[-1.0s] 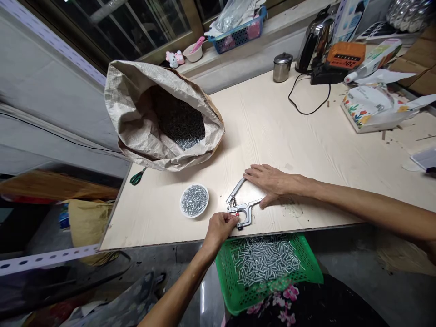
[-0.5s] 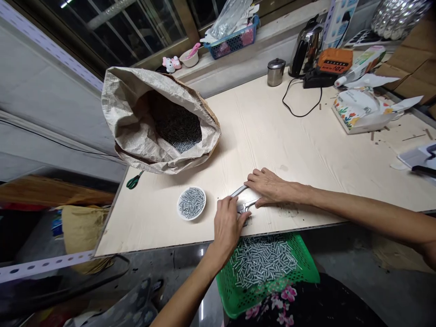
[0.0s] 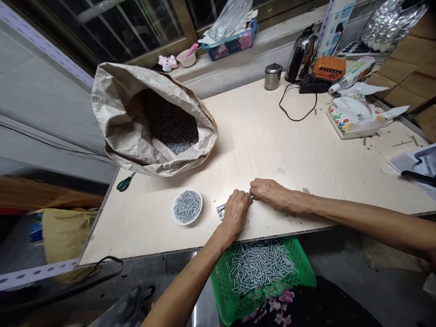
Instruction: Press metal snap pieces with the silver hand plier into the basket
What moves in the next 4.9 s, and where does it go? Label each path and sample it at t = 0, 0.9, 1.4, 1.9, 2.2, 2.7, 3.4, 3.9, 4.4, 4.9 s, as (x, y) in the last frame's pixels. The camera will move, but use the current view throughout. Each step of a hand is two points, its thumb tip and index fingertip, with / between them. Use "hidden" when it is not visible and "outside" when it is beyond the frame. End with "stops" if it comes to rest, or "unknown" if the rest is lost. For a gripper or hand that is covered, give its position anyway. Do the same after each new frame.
silver hand plier: (237, 204) (237, 209) (232, 209) (230, 211) (230, 210) (229, 211) (234, 207) (236, 207) (238, 210) (240, 215)
small metal snap piece: hidden hidden hidden hidden hidden hidden (219, 219) (227, 219) (230, 224) (231, 230)
left hand: (251, 200)/(249, 203) (231, 219)/(228, 218) (207, 229)/(217, 230) (170, 202)/(174, 204) (182, 195)/(187, 193) (186, 200)/(190, 202) (221, 217)/(219, 218) (230, 216)/(227, 219) (234, 225)/(225, 232) (238, 231)/(226, 238)
right hand: (253, 194)/(257, 202) (251, 178)/(250, 184) (253, 179)/(252, 187) (253, 181)/(250, 188) (252, 181)/(249, 188) (250, 184)/(245, 185) (248, 207)/(249, 212) (251, 207)/(253, 212) (252, 205)/(254, 211) (251, 226)/(242, 198)

